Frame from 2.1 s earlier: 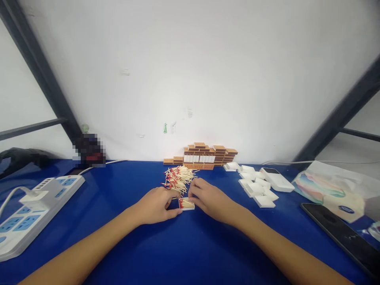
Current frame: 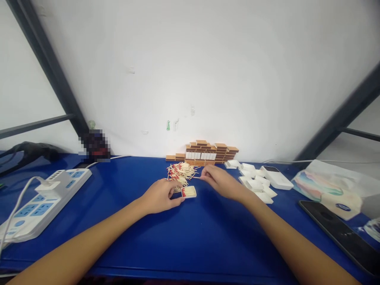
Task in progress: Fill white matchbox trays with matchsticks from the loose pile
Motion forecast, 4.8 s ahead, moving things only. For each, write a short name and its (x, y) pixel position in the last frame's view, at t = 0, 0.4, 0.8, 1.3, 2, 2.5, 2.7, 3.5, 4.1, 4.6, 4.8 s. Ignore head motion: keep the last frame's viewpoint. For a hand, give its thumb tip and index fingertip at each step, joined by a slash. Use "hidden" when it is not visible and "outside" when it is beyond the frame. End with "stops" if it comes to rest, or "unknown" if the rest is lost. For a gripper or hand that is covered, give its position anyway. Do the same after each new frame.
white matchbox tray: (189, 192) (188, 194) (189, 197) (192, 195) (192, 197) (192, 198) (191, 198) (191, 198) (195, 182) (196, 177) (195, 176)
orange-brown matchbox sleeve: (233, 149) (233, 149) (233, 149) (233, 149) (244, 144) (193, 204) (188, 203) (180, 173) (180, 179) (182, 178) (181, 176)
red-tipped matchstick: (197, 177) (188, 189) hidden hidden hidden hidden hidden hidden hidden hidden hidden
left hand: (183, 199)/(183, 192) (183, 200)/(183, 193) (184, 205)/(184, 194) (186, 204)/(186, 196) (187, 195)/(186, 175) (192, 204)/(199, 182) (195, 218)/(203, 185) (178, 182)/(177, 171) (177, 186)/(179, 172) (178, 185)/(180, 172) (178, 182)/(179, 171)
right hand: (203, 176)/(204, 179) (193, 189)/(195, 192) (212, 171)/(214, 174) (243, 160)/(245, 161) (245, 142)/(248, 148) (188, 189)/(190, 199) (187, 189)/(192, 198) (195, 207)/(196, 196) (199, 189)/(195, 177) (197, 184)/(195, 172) (196, 184)/(195, 173)

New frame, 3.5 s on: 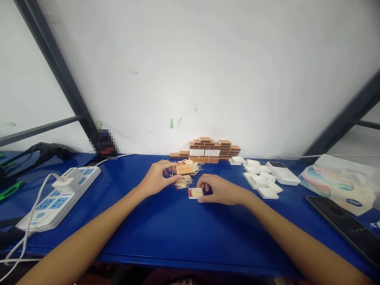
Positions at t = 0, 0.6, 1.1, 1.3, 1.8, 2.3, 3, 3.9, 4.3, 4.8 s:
white matchbox tray: (195, 193) (199, 178) (199, 173) (199, 172) (199, 172) hidden hidden hidden hidden hidden
orange-brown matchbox sleeve: (184, 169) (184, 175) (186, 174) (185, 172) (187, 172) (187, 169) (174, 152) stops
white matchbox tray: (239, 159) (239, 159) (239, 159) (239, 159) (239, 159) (239, 159) (239, 159) (238, 158) (200, 180) (189, 196)
left hand: (182, 177)/(181, 167) (181, 181)/(183, 168) (182, 181)/(184, 168) (182, 178)/(183, 168) (184, 177)/(185, 167) (185, 175)/(184, 165) (174, 154)/(172, 154) (167, 169)/(165, 171) (186, 193)/(185, 186) (186, 200)/(186, 190)
right hand: (200, 202)/(200, 191) (203, 184)/(199, 173) (201, 179)/(198, 168) (200, 179)/(198, 169) (199, 178)/(198, 167) (187, 188)/(187, 167) (201, 178)/(197, 179) (245, 161)/(243, 162) (209, 183)/(208, 185) (191, 192)/(193, 190)

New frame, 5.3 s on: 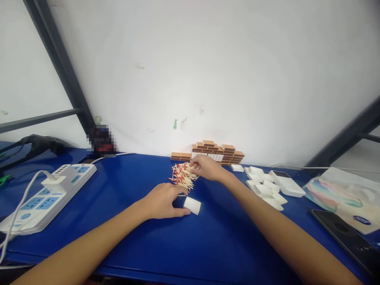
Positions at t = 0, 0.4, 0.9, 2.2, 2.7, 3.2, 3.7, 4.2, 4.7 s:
white matchbox tray: (192, 206) (192, 205) (193, 202) (196, 208) (195, 208) (194, 205) (192, 200) (190, 196) (188, 196)
small bunch of matchsticks: hidden (187, 168) (196, 172) (194, 207) (194, 206) (192, 206) (192, 202) hidden hidden
left hand: (189, 213)/(188, 197) (190, 212)/(185, 202) (191, 210)/(183, 200) (195, 218)/(190, 205) (195, 218)/(189, 205) (194, 214)/(187, 203) (190, 208)/(185, 199) (187, 203)/(183, 194) (187, 203)/(181, 195)
right hand: (191, 170)/(192, 169) (191, 169)/(195, 173) (199, 175)/(203, 178) (199, 210)/(200, 212) (201, 208)/(200, 212) (200, 206)/(196, 208) (198, 197)/(197, 200) (190, 170)/(189, 170) (191, 169)/(192, 171)

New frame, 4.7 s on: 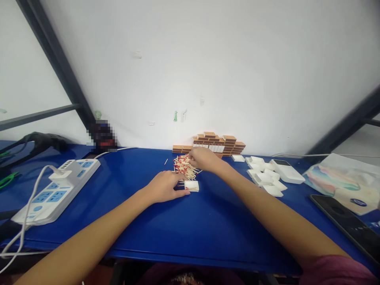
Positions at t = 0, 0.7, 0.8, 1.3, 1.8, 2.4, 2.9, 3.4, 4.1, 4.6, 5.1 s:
small bunch of matchsticks: (188, 159) (196, 161) (199, 167) (195, 185) (196, 183) (194, 187) (193, 189) (192, 189) (193, 190) (192, 190) hidden
right hand: (192, 161)/(194, 162) (201, 163)/(204, 164) (201, 169)/(205, 170) (198, 187)/(201, 190) (203, 184)/(206, 187) (200, 187)/(202, 190) (196, 189)/(197, 193) (196, 190)/(197, 193) (197, 188)/(196, 191) (194, 192)/(194, 192) (203, 174)/(204, 178)

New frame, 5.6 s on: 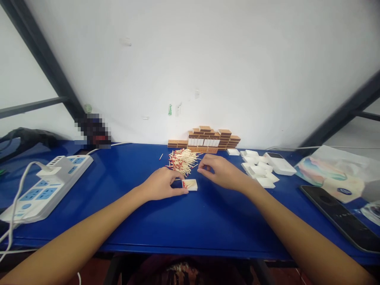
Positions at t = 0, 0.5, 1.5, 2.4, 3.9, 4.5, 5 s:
white matchbox tray: (189, 184) (190, 183) (190, 186) (190, 184) (188, 181) (188, 180) (171, 157)
left hand: (189, 191)/(184, 184) (188, 190)/(184, 183) (189, 192)/(185, 185) (188, 192)/(184, 183) (187, 186)/(182, 179) (187, 185)/(183, 177) (169, 163)/(165, 158)
right hand: (200, 170)/(201, 172) (202, 184)/(198, 188) (200, 166)/(199, 165) (194, 172)/(197, 174) (190, 178)/(190, 181) (188, 172)/(192, 177) (180, 183)/(181, 182)

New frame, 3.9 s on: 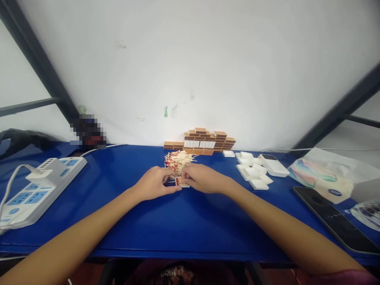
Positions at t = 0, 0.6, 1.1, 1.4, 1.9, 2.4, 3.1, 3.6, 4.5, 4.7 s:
white matchbox tray: (183, 183) (183, 182) (166, 159) (167, 161) (167, 162) (167, 162) (168, 163) (168, 163) (168, 165) (171, 169)
small bunch of matchsticks: hidden hidden (171, 182) (171, 182) (171, 178) (172, 179) (175, 183) (175, 184) (178, 182) (187, 169)
left hand: (181, 188)/(177, 181) (181, 188)/(178, 179) (164, 165)/(160, 161) (165, 166)/(161, 161) (165, 167)/(162, 162) (166, 167)/(161, 162) (166, 167)/(163, 162) (166, 168)/(162, 163) (166, 169)/(163, 163) (170, 174)/(167, 167)
right hand: (185, 181)/(185, 183) (183, 174)/(187, 180) (175, 185)/(176, 184) (176, 182)/(178, 184) (175, 180)/(176, 180) (175, 181)/(177, 180) (178, 183)/(180, 184) (180, 185)/(183, 185) (184, 182)/(186, 183) (190, 169)/(192, 173)

